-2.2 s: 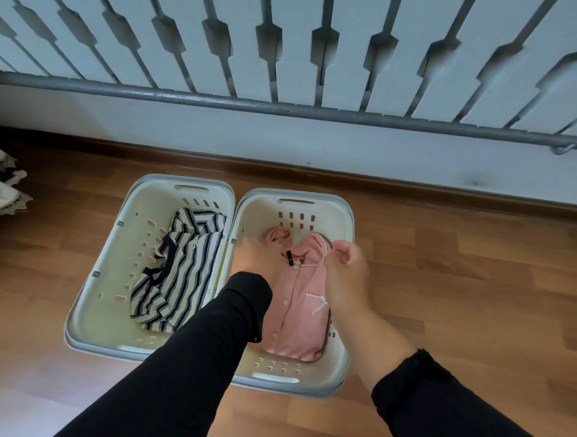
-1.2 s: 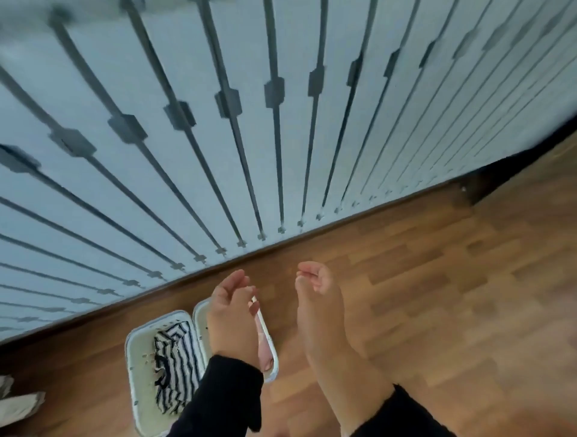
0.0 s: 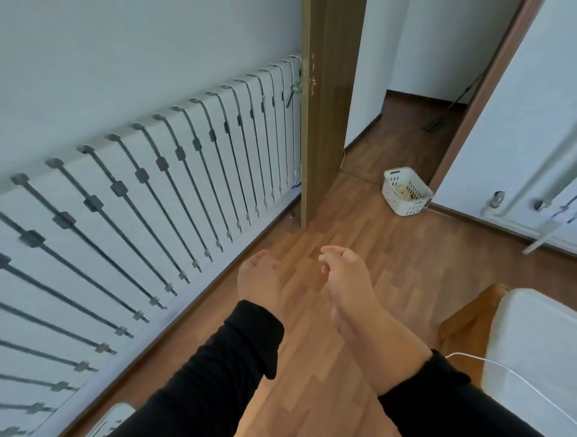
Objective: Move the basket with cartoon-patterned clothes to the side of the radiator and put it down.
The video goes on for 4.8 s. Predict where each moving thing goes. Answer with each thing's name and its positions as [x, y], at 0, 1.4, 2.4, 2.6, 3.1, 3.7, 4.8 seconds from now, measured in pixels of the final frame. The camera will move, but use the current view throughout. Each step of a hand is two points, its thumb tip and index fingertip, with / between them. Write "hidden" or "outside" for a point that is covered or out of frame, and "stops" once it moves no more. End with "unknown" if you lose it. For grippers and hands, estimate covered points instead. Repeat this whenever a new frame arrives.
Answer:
left hand: [270, 261]/[274, 258] [436, 126]/[439, 118] [448, 88]/[449, 87] [442, 88]/[443, 86] [424, 107]/[421, 109] [408, 160]/[401, 162] [401, 182]/[401, 182]
right hand: [325, 254]/[320, 247] [470, 131]/[468, 127] [477, 91]/[476, 87] [470, 92]/[467, 90] [449, 105]/[447, 104] [422, 160]/[421, 159] [413, 175]/[417, 179]

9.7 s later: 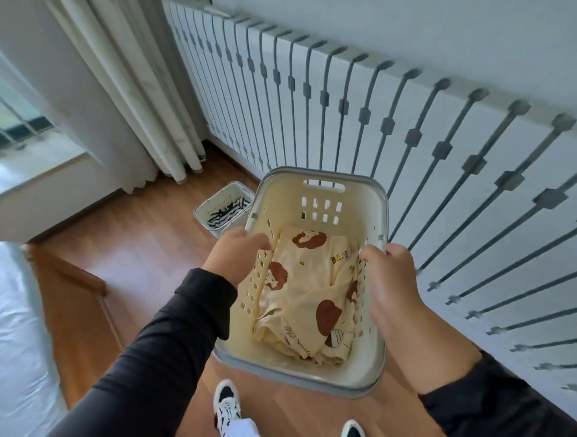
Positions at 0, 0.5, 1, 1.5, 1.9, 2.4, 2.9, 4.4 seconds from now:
white laundry basket with cartoon-patterned clothes: [307, 282] [249, 221] [269, 206] [267, 206] [271, 221] [286, 249] [286, 255] [279, 257]
left hand: [267, 242]/[264, 246] [229, 180]/[230, 185] [248, 175]/[251, 178] [252, 182]/[257, 184] [258, 205]/[263, 196] [274, 236]/[276, 226] [277, 239]/[276, 239] [268, 246]/[268, 244]
right hand: [363, 249]/[364, 251] [298, 213]/[303, 213] [310, 202]/[315, 203] [302, 210]/[311, 209] [296, 227]/[303, 223] [305, 255]/[313, 253] [305, 255]/[311, 256] [295, 262]/[301, 259]

